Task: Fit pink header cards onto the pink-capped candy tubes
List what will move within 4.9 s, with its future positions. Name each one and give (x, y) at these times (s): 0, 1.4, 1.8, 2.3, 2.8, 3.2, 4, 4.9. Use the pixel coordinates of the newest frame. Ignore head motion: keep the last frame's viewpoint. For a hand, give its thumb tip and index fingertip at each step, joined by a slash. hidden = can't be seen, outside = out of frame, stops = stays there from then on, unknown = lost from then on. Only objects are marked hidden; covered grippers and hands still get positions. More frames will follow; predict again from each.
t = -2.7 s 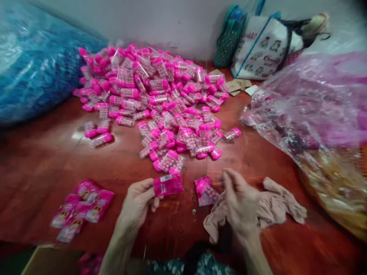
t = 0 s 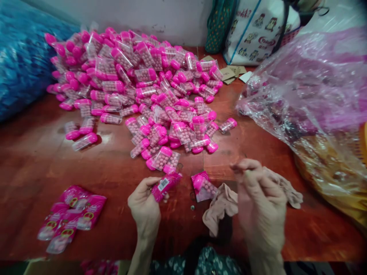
pink printed label sleeve: (166, 186) (191, 200) (186, 192) (185, 196) (186, 197) (189, 201) (196, 218) (190, 218)
pink-capped clear candy tube: (206, 186) (206, 186) (206, 186) (206, 186) (206, 186) (205, 184) (210, 179) (203, 183)
left hand: (166, 189)/(163, 183) (176, 188)/(174, 176) (181, 188)/(175, 174) (181, 191)/(180, 189) (182, 186)/(185, 180) (184, 194)/(182, 188) (195, 215)/(192, 204) (195, 199)/(190, 198)
right hand: (236, 176)/(235, 187) (193, 191)/(189, 183) (191, 188)/(189, 179) (229, 188)/(228, 175) (247, 191)/(241, 185) (208, 194)/(204, 179) (211, 172)/(210, 174) (203, 177)/(201, 176)

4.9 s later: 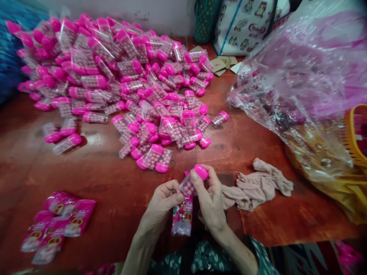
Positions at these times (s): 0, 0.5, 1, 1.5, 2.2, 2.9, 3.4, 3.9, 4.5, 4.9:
pink printed label sleeve: (183, 216) (182, 213) (180, 217) (178, 224) (173, 215) (179, 190) (173, 193) (172, 193) (177, 191) (176, 190)
pink-capped clear candy tube: (193, 180) (193, 179) (193, 183) (191, 189) (193, 185) (194, 178) (196, 175) (192, 178) (181, 186) (178, 187)
left hand: (187, 197)/(183, 196) (186, 198)/(181, 197) (185, 207)/(182, 204) (187, 211)/(177, 201) (177, 189)/(171, 194) (175, 202)/(168, 182) (163, 194)/(163, 185) (163, 196)/(162, 188) (168, 192)/(174, 181) (165, 192)/(172, 182)
right hand: (195, 174)/(193, 173) (196, 173)/(194, 172) (192, 175)/(191, 177) (189, 182)/(187, 182) (196, 175)/(193, 179) (197, 168)/(196, 174) (201, 166)/(200, 175) (197, 170)/(195, 177) (194, 175)/(187, 169) (193, 179)/(186, 171)

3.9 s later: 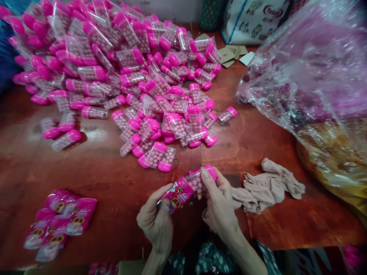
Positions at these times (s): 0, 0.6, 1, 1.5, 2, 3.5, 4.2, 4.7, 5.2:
pink printed label sleeve: (176, 196) (181, 193) (180, 192) (181, 196) (179, 199) (206, 229) (188, 197) (183, 195) (192, 195)
pink-capped clear candy tube: (199, 181) (186, 189) (183, 191) (183, 195) (181, 198) (204, 222) (184, 195) (182, 194) (190, 192)
left hand: (167, 197)/(166, 189) (172, 194)/(178, 183) (169, 194)/(176, 184) (158, 194)/(173, 189) (165, 193)/(175, 188) (202, 209)/(196, 195) (181, 198)/(177, 187) (176, 198)/(180, 194) (177, 195)/(179, 182)
right hand: (204, 171)/(201, 178) (200, 176)/(192, 169) (199, 182)/(191, 172) (197, 183)/(195, 181) (195, 185)/(188, 185) (206, 194)/(203, 202) (192, 201)/(186, 205) (191, 198)/(184, 200) (192, 188)/(181, 195)

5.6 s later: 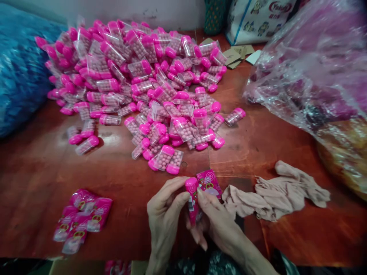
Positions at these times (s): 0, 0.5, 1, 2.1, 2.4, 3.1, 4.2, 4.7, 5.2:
pink printed label sleeve: (194, 205) (193, 223) (182, 219) (193, 201) (195, 198) (196, 204) (194, 206) (200, 203) (197, 205)
pink-capped clear candy tube: (194, 201) (193, 220) (182, 217) (190, 199) (193, 196) (195, 203) (193, 205) (199, 202) (196, 203)
left hand: (187, 193)/(189, 182) (190, 200)/(189, 199) (185, 188)/(189, 195) (180, 194)/(180, 191) (181, 196)/(184, 190) (188, 201)/(191, 197) (193, 206)/(195, 203) (191, 203)/(192, 198) (195, 207)/(188, 195)
right hand: (197, 191)/(185, 199) (196, 202)/(198, 218) (192, 204)/(190, 199) (190, 209)/(186, 189) (193, 205)/(189, 185) (194, 203)/(194, 216) (197, 204)/(195, 214) (201, 206)/(195, 200) (203, 203)/(192, 200)

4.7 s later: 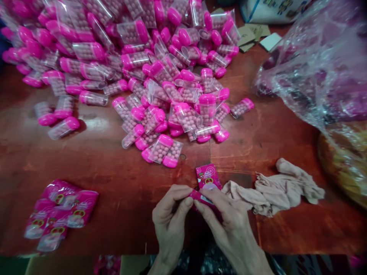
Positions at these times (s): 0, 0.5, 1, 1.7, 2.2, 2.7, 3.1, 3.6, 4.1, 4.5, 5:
pink printed label sleeve: (201, 201) (198, 203) (199, 201) (207, 221) (200, 237) (203, 234) (211, 200) (206, 195) (206, 195) (208, 195) (209, 201)
pink-capped clear candy tube: (200, 200) (197, 201) (199, 200) (207, 219) (200, 235) (203, 232) (210, 199) (206, 194) (206, 195) (207, 194) (208, 200)
left hand: (190, 200)/(193, 195) (194, 204)/(188, 192) (198, 207)/(200, 197) (192, 202)/(198, 195) (196, 206)/(200, 202) (195, 202)/(198, 200) (191, 197)/(195, 188) (193, 190)/(195, 192) (193, 191)/(192, 195) stops
right hand: (202, 205)/(196, 197) (206, 202)/(193, 199) (207, 201)/(194, 199) (214, 199)/(202, 189) (205, 201)/(210, 212) (216, 193)/(215, 204) (207, 205)/(208, 195) (216, 205)/(208, 189) (216, 207)/(204, 190) (219, 202)/(208, 188) (203, 223)/(203, 185)

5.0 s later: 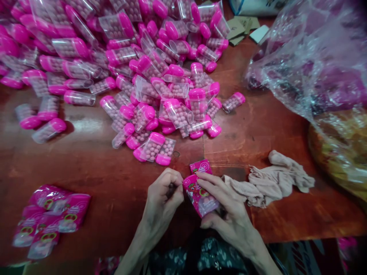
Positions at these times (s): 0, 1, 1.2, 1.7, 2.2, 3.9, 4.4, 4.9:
pink printed label sleeve: (201, 196) (197, 208) (198, 212) (191, 198) (193, 200) (200, 215) hidden hidden
pink-capped clear candy tube: (201, 196) (197, 207) (198, 212) (191, 198) (193, 200) (200, 215) hidden hidden
left hand: (184, 185)/(185, 193) (180, 191)/(183, 196) (183, 192)/(185, 197) (197, 204)/(202, 203) (195, 214)/(198, 204) (203, 226)/(205, 219) unknown
right hand: (196, 218)/(196, 181) (202, 235)/(196, 181) (203, 246)/(194, 184) (200, 213)/(192, 176) (200, 198)/(194, 196) (209, 198)/(195, 197) (220, 201)/(225, 182) (216, 200)/(226, 179)

